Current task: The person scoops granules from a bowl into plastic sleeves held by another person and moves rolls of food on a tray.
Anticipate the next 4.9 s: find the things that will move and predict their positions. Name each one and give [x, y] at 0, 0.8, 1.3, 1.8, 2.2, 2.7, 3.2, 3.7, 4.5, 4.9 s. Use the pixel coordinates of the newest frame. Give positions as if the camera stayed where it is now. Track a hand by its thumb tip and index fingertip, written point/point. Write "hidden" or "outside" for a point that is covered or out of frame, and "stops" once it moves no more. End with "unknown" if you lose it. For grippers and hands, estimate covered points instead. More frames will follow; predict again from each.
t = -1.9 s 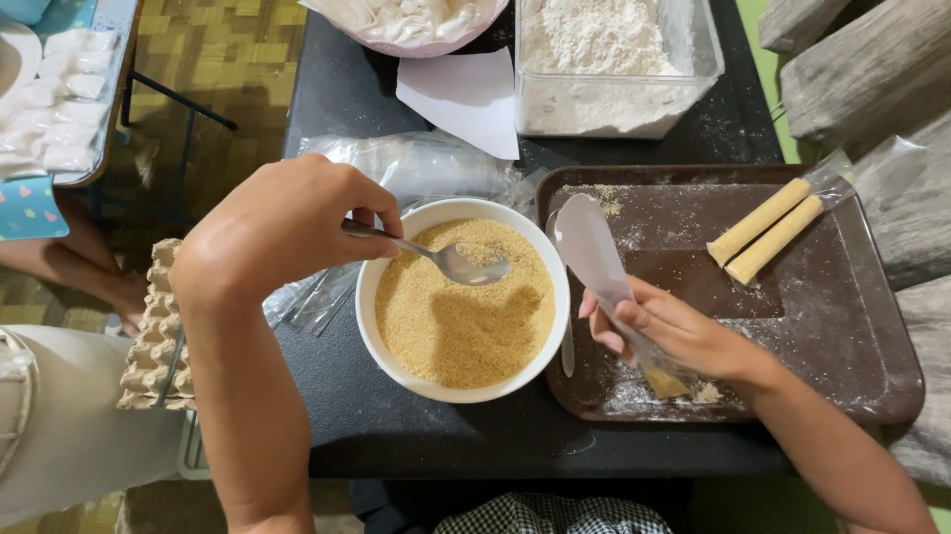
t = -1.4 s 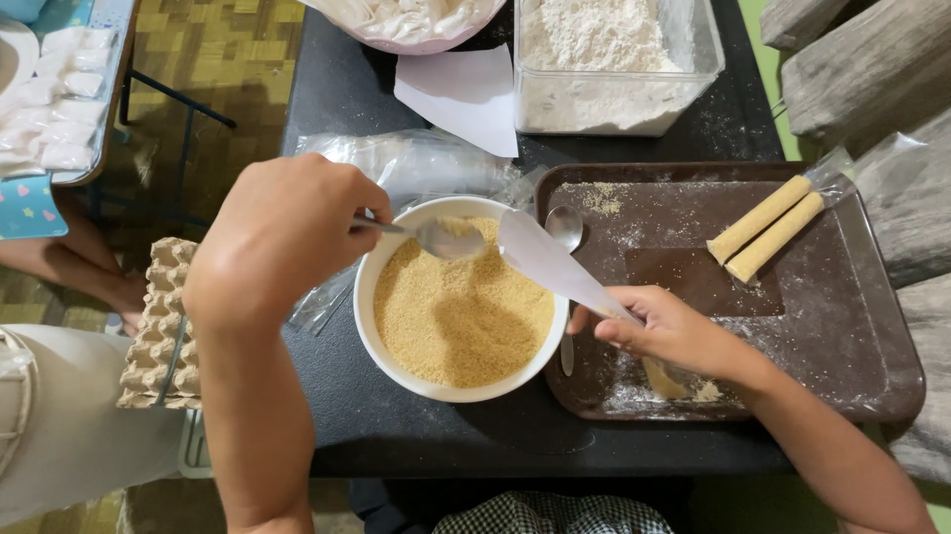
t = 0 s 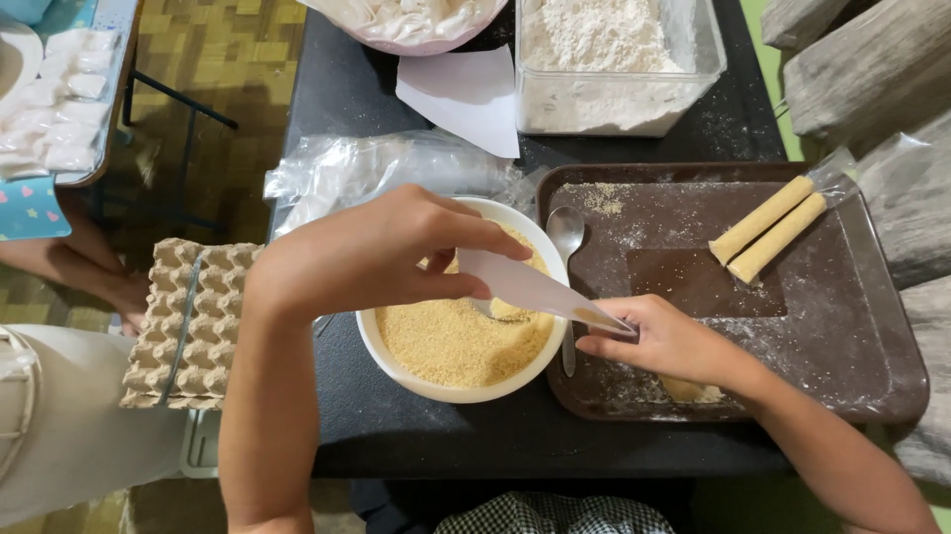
metal spoon: [473, 301] [473, 301] [473, 282] [445, 280] [455, 302] [460, 300] [468, 298] [478, 285] [425, 244] [431, 245]
white paper funnel: [535, 291] [566, 253] [588, 226] [549, 261] [533, 292] [533, 312] [532, 309] [547, 274] [643, 221] [682, 206]
clear plastic sleeve partly filled with granules: [676, 386] [671, 374] [668, 366] [675, 373] [681, 388] [681, 390] [682, 392] [666, 378] [657, 351] [661, 348]
left hand: [484, 294]/[525, 266] [410, 230]/[377, 230] [449, 276]/[450, 257] [396, 263]/[402, 266] [414, 281]/[422, 281] [427, 286]/[438, 288] [428, 284]/[439, 281] [424, 270]/[436, 260] [374, 237]/[377, 236] [393, 233]/[401, 242]
right hand: [577, 347]/[605, 354] [590, 318]/[611, 336] [600, 293]/[619, 315] [587, 316]/[572, 298] [593, 338]/[579, 334] [588, 354]/[576, 353] [588, 349]/[561, 346] [592, 333]/[590, 342] [620, 305]/[631, 321] [638, 285]/[654, 322]

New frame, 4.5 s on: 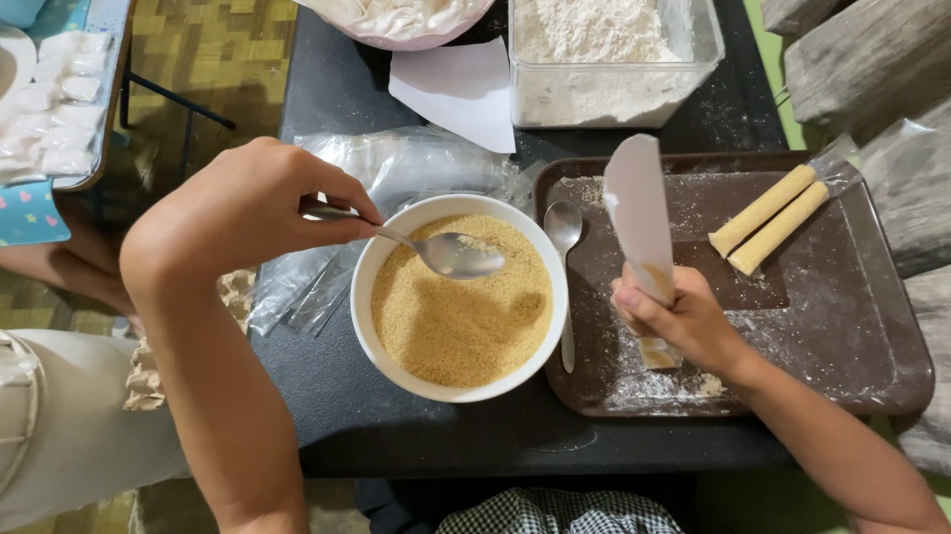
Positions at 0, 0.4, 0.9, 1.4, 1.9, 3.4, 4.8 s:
metal spoon: [413, 245] [425, 243] [462, 265] [442, 275] [429, 298] [461, 283] [427, 224]
white paper funnel: [640, 215] [680, 199] [667, 221] [564, 252] [536, 276] [560, 257] [864, 243]
clear plastic sleeve partly filled with granules: [657, 347] [660, 344] [659, 341] [661, 360] [672, 374] [661, 367] [678, 323]
left hand: [367, 236]/[370, 236] [387, 233]/[395, 241] [434, 261]/[434, 261] [416, 269]/[421, 261] [386, 282]/[398, 285] [409, 267]/[425, 260] [378, 210]/[355, 248]
right hand: [619, 301]/[630, 317] [636, 281]/[652, 317] [630, 288]/[648, 325] [601, 317]/[601, 331] [589, 326]/[581, 327] [593, 326]/[591, 329] [752, 292]/[720, 283]

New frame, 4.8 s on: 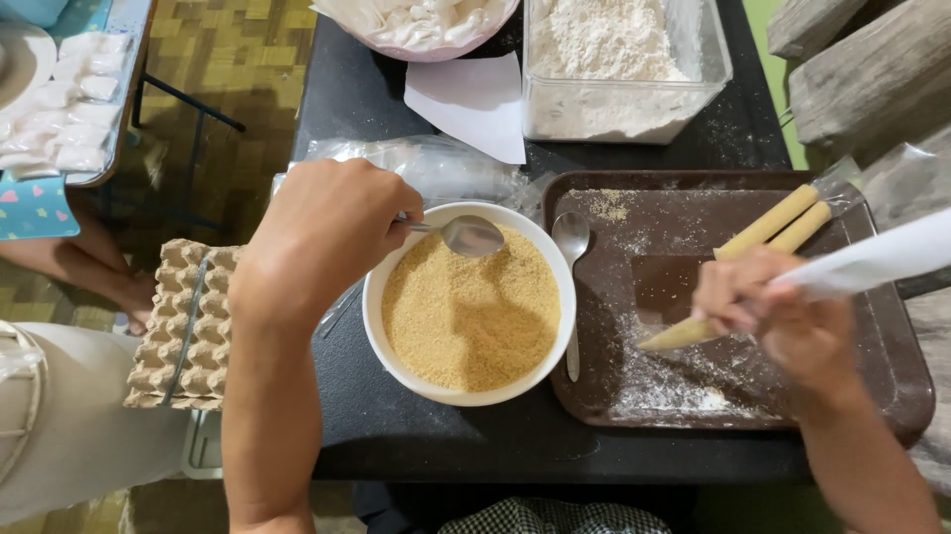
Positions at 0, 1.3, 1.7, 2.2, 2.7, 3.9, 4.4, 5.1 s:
metal spoon: [441, 230] [474, 283] [475, 289] [445, 293] [453, 299] [462, 296] [462, 303] [432, 246]
white paper funnel: [869, 260] [588, 236] [546, 280] [527, 282] [522, 286] [522, 294] [563, 261] [619, 226]
clear plastic sleeve partly filled with granules: [687, 332] [691, 372] [708, 391] [683, 379] [679, 379] [680, 381] [681, 366] [671, 360]
left hand: [396, 214]/[373, 250] [442, 277]/[451, 270] [450, 284]/[459, 280] [410, 281]/[428, 280] [404, 279]/[421, 284] [420, 272]/[429, 284] [413, 286]/[431, 286] [401, 239]/[400, 243]
right hand: [759, 304]/[729, 295] [612, 311]/[597, 331] [587, 335]/[587, 330] [593, 305]/[603, 338] [589, 326]/[579, 339] [589, 331]/[582, 348] [612, 310]/[584, 309] [636, 304]/[598, 298]

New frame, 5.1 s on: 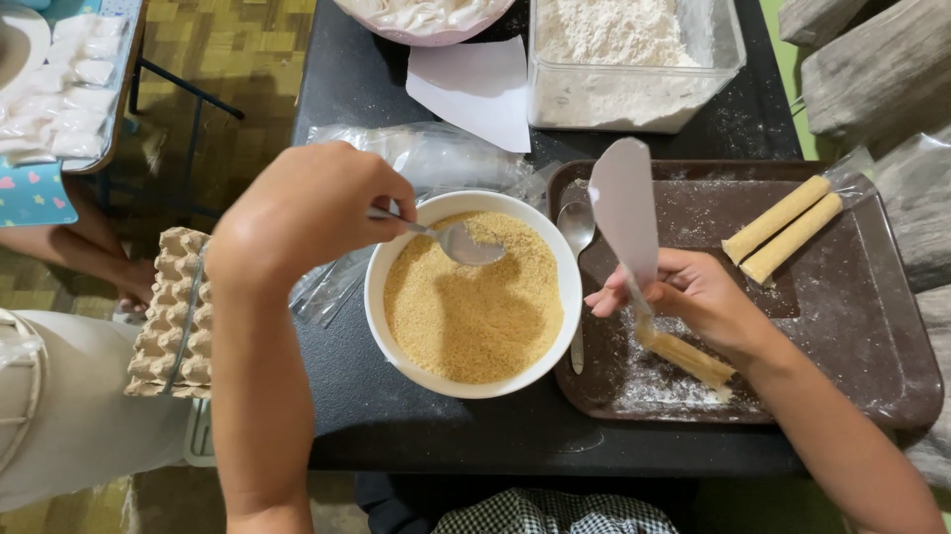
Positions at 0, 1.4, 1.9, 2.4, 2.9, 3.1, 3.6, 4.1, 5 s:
metal spoon: [435, 234] [451, 277] [449, 294] [467, 291] [469, 295] [467, 291] [461, 290] [457, 285] [451, 274]
white paper funnel: [629, 215] [587, 223] [533, 285] [537, 298] [536, 296] [537, 291] [561, 248] [596, 229] [637, 227]
clear plastic sleeve partly filled with granules: [681, 353] [679, 346] [679, 353] [683, 356] [682, 356] [681, 354] [663, 345] stops
left hand: [403, 227]/[403, 231] [421, 266]/[425, 272] [411, 279]/[424, 286] [431, 270]/[439, 281] [433, 272]/[441, 283] [430, 269]/[445, 278] [412, 272]/[432, 280] [407, 264]/[427, 273] [406, 258]/[422, 263]
right hand: [645, 296]/[605, 289] [645, 292]/[627, 276] [600, 326]/[582, 308] [601, 333]/[582, 321] [603, 332]/[580, 323] [602, 330]/[581, 321] [612, 308]/[595, 300] [629, 292]/[598, 280] [639, 292]/[609, 277]

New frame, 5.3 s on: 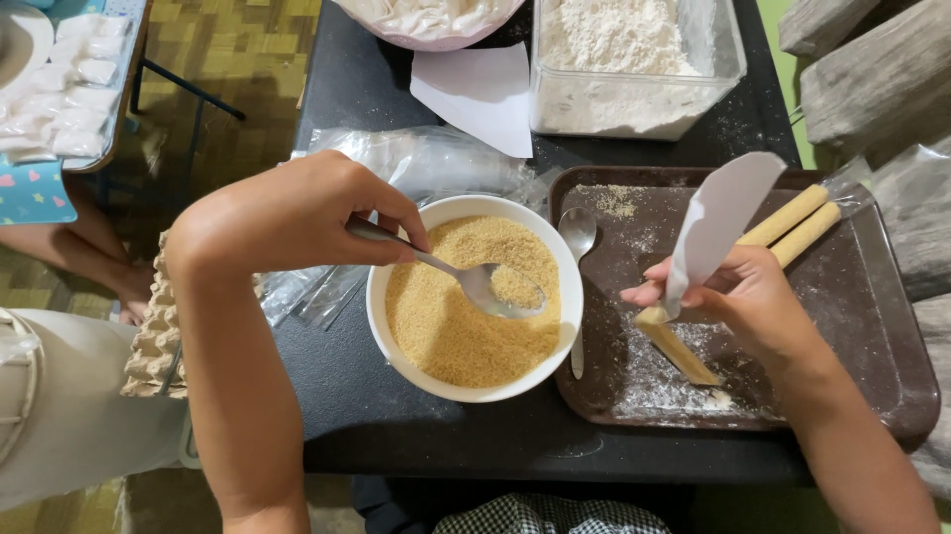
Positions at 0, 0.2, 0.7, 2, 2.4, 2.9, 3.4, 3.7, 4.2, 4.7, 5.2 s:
metal spoon: [453, 271] [452, 272] [453, 272] [447, 255] [475, 282] [460, 291] [479, 283] [481, 286] [477, 286] [462, 287] [447, 267]
white paper funnel: [716, 223] [723, 216] [885, 260] [554, 269] [555, 267] [550, 270] [547, 281] [547, 284] [545, 285] [627, 219] [623, 210]
clear plastic sleeve partly filled with granules: [673, 347] [675, 348] [722, 341] [699, 351] [703, 356] [702, 357] [700, 359] [700, 360] [697, 359] [688, 346] [688, 349]
left hand: [410, 257]/[423, 262] [409, 258]/[422, 263] [408, 256]/[423, 264] [421, 250]/[424, 248] [451, 279]/[462, 271] [427, 279]/[446, 272] [434, 258]/[442, 270] [439, 259]/[442, 276] [436, 267]/[440, 277] [409, 270]/[427, 279] [408, 259]/[409, 264]
right hand: [677, 298]/[649, 276] [679, 289]/[654, 272] [864, 294]/[812, 261] [624, 307]/[605, 294] [619, 310]/[601, 302] [620, 312]/[599, 304] [614, 325]/[590, 314] [613, 328]/[591, 319] [612, 328]/[590, 321] [643, 287]/[616, 270] [643, 291]/[621, 264]

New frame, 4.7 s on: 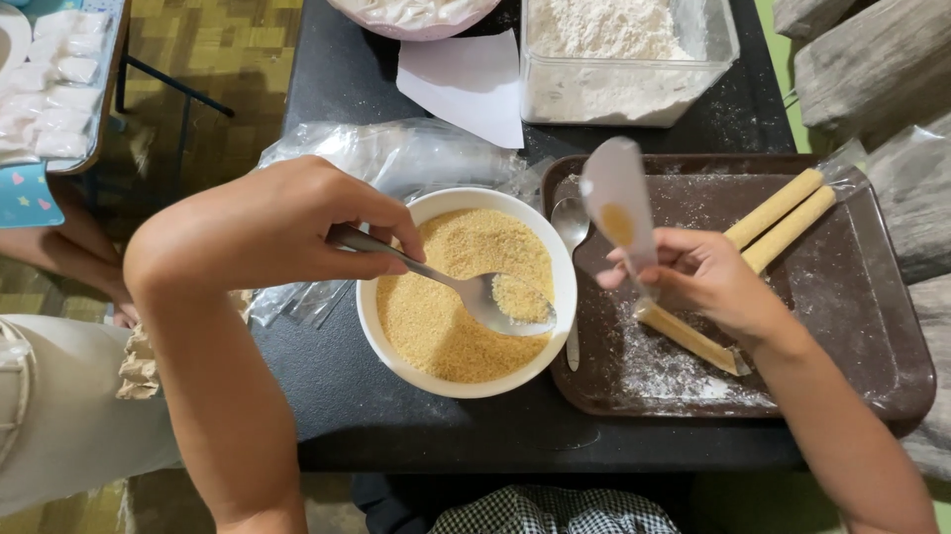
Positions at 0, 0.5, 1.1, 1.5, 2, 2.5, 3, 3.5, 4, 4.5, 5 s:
metal spoon: [452, 282] [436, 262] [483, 294] [485, 289] [461, 290] [451, 282] [436, 264] [388, 233] [397, 243] [419, 291] [466, 293]
white paper funnel: [620, 208] [616, 199] [544, 286] [546, 292] [630, 217] [750, 141] [938, 136] [596, 202] [545, 253] [534, 274] [527, 292]
clear plastic sleeve partly filled with granules: [684, 335] [684, 338] [689, 353] [688, 356] [682, 342] [703, 334] [716, 269] [689, 328] [666, 337] [655, 348] [651, 357]
left hand: [396, 266]/[416, 274] [396, 254]/[397, 260] [442, 272]/[445, 284] [445, 261]/[450, 274] [404, 272]/[432, 270] [394, 267]/[419, 261] [385, 256]/[399, 255] [341, 217]/[345, 239] [365, 235]/[367, 236] [369, 278]/[385, 278] [420, 267]/[430, 279]
right hand: [638, 277]/[610, 260] [637, 281]/[615, 254] [614, 336]/[588, 310] [614, 338]/[589, 325] [640, 294]/[611, 268] [704, 249]/[682, 225] [876, 207]/[842, 163] [646, 283]/[635, 250] [601, 318]/[582, 284] [599, 338]/[574, 306] [589, 352]/[566, 324]

